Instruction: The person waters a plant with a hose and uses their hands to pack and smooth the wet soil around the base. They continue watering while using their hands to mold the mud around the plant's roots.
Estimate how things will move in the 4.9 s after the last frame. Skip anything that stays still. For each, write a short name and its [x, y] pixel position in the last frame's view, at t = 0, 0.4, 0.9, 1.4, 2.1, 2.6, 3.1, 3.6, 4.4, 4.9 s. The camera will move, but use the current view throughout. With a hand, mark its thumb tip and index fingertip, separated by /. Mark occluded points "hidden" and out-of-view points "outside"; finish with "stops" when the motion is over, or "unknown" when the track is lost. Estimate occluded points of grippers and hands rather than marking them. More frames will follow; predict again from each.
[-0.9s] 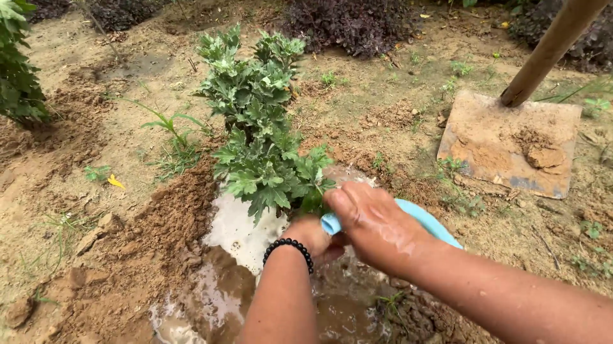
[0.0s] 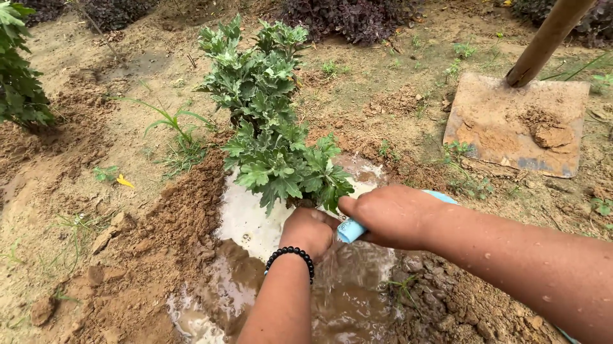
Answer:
light blue garden hose: [437, 196] [482, 176] [500, 182] [505, 189] [473, 199] [450, 183] [442, 178] [430, 182] [436, 188] [353, 205]
left hand: [327, 239]/[337, 228] [335, 225]/[327, 219] [352, 218]/[332, 208] [317, 228]/[319, 232] [327, 230]/[330, 232] [326, 225]/[331, 226] [334, 241]/[342, 234] [344, 239]/[341, 232] [374, 218]/[360, 199] [353, 224]/[340, 230]
right hand: [359, 235]/[356, 218] [393, 202]/[389, 192] [391, 198]/[391, 190] [392, 216]/[394, 208] [375, 223]/[375, 215] [373, 217]/[372, 210] [379, 215]/[377, 209] [379, 214]/[376, 205] [376, 215]/[368, 189] [363, 214]/[363, 192]

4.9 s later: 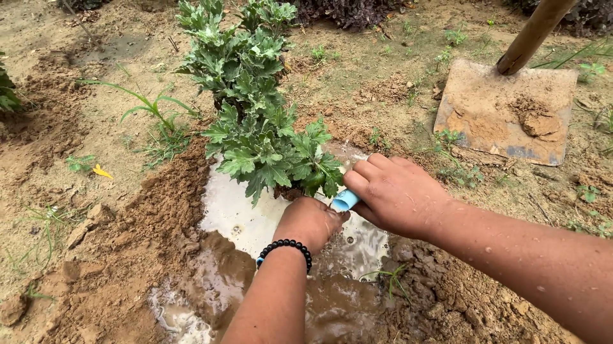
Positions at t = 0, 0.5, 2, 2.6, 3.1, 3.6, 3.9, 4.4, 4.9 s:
light blue garden hose: [346, 200] [421, 186] [331, 202] [331, 202] [331, 202] [331, 202] [331, 202] [331, 202] hidden
left hand: [343, 218]/[330, 224] [351, 209]/[352, 204] [316, 200]/[309, 207] [290, 220]/[289, 217] [260, 216]/[273, 215] [310, 176]/[311, 152] [299, 177]/[314, 133] [360, 171]/[305, 75] [362, 80]/outside
right hand: [354, 207]/[354, 185] [344, 211]/[359, 219] [346, 207]/[357, 212] [355, 219]/[352, 209] [390, 254]/[391, 245] [335, 200]/[312, 161] [345, 190]/[322, 173] [334, 183]/[309, 105] [372, 121]/outside

